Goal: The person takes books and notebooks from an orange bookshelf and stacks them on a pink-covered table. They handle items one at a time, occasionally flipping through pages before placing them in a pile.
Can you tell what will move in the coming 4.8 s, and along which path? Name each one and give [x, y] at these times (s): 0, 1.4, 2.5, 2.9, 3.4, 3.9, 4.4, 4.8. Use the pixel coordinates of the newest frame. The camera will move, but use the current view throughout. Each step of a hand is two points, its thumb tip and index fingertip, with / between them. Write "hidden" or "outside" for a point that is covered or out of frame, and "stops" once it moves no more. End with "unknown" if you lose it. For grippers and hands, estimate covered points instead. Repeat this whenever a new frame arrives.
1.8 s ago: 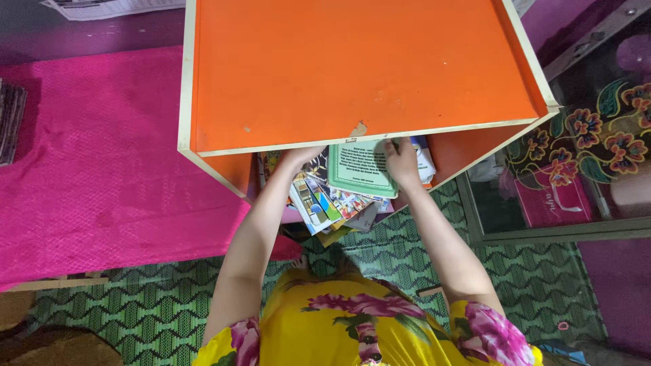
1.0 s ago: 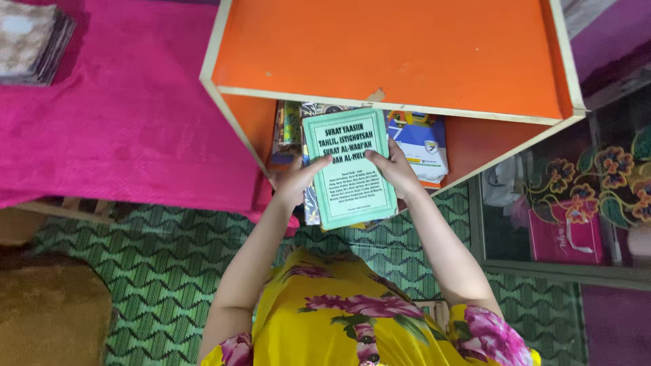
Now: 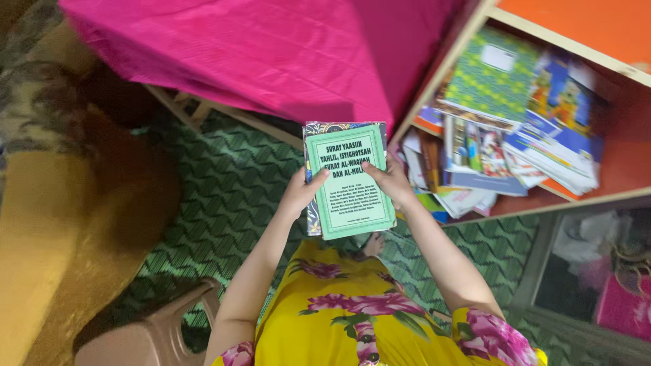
stack of booklets with mint-green Surat Yaasiin cover: [349, 181] [274, 32] [278, 20] [276, 18] [269, 4] outside outside outside
left hand: [327, 171]/[329, 169] [244, 17]/[241, 8] outside [244, 2]/outside outside outside outside outside
right hand: [363, 163]/[366, 155] [283, 16]/[295, 1] [274, 21]/[281, 16] [274, 20]/[279, 14] [267, 19]/[273, 15] outside outside outside

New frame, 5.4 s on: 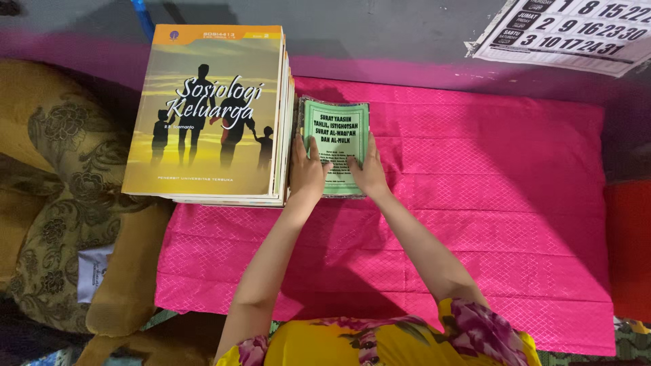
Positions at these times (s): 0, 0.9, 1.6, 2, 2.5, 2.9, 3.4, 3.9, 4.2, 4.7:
stack of booklets with mint-green Surat Yaasiin cover: [335, 146] [326, 145] [310, 140] stops
left hand: [331, 164]/[309, 138] [334, 169]/[324, 142] [531, 319]/[539, 308] outside outside outside outside outside [649, 219]/[616, 208] outside/[631, 209]
right hand: [351, 159]/[375, 133] [389, 185]/[404, 164] [603, 349]/[606, 337] outside outside outside outside outside outside outside

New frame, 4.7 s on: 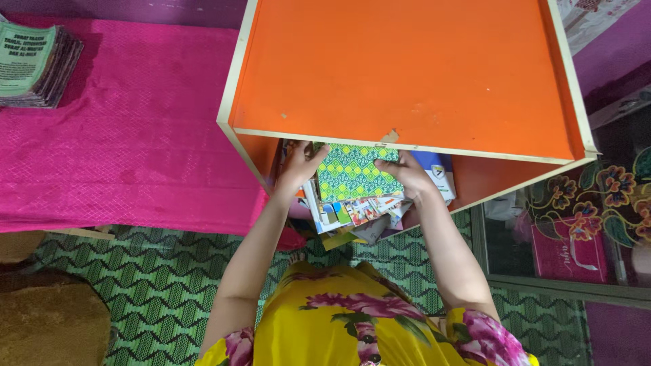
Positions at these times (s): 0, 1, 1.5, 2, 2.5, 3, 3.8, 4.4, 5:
green and yellow patterned notebooks: [357, 168] [246, 259] [148, 289] [92, 222] [35, 116] [19, 93] [23, 94] [74, 101] [15, 81]
left hand: [328, 148]/[318, 141] [250, 251]/[242, 226] [166, 275]/[151, 258] [121, 225]/[102, 210] [76, 135]/[62, 118] [70, 112]/[66, 97] [74, 109]/[78, 95] [107, 117]/[110, 108] [58, 112]/[57, 97]
right hand: [377, 162]/[382, 145] [278, 229]/[277, 204] [199, 248]/[198, 226] [159, 195]/[155, 177] [127, 123]/[128, 107] [118, 113]/[121, 104] [126, 119]/[130, 108] [145, 123]/[147, 116] [116, 109]/[122, 98]

